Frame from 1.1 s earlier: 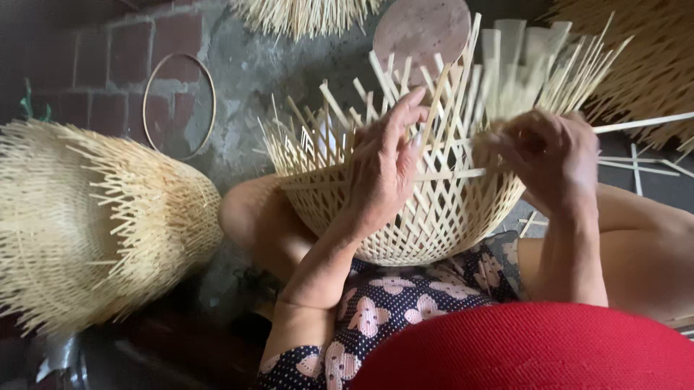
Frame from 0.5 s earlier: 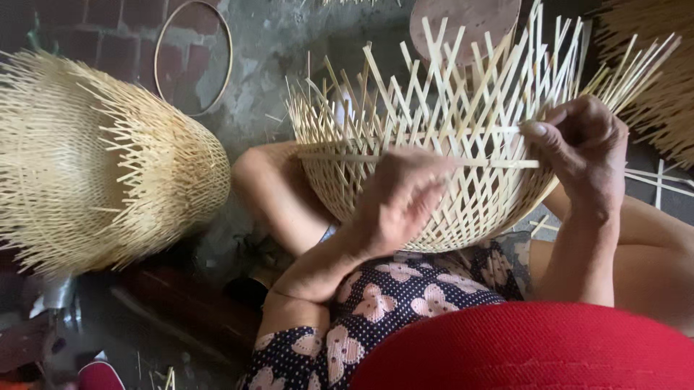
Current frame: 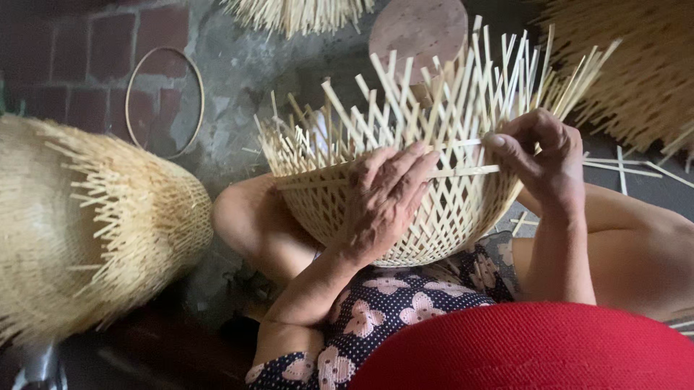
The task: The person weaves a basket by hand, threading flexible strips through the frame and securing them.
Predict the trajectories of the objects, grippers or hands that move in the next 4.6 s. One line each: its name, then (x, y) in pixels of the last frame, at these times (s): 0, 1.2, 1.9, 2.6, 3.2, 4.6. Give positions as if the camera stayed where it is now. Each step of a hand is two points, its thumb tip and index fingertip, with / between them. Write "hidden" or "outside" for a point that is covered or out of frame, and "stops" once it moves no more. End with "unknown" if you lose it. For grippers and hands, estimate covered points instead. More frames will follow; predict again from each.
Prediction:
partly woven bamboo basket: (423, 184) (428, 194) (425, 196) (424, 196) (424, 199) (434, 183)
long bamboo weaving strip: (473, 142) (562, 151) (569, 152) (575, 128) (577, 133) (492, 136)
left hand: (430, 183)/(431, 153) (447, 162)/(438, 121) (456, 167)/(451, 146) (458, 171)/(448, 136) (455, 172)/(447, 139) (468, 177)/(458, 128)
right hand: (495, 139)/(503, 139) (480, 158)/(478, 150) (488, 151)/(480, 152) (471, 148)/(467, 136) (468, 138)/(472, 136) (513, 126)/(516, 131)

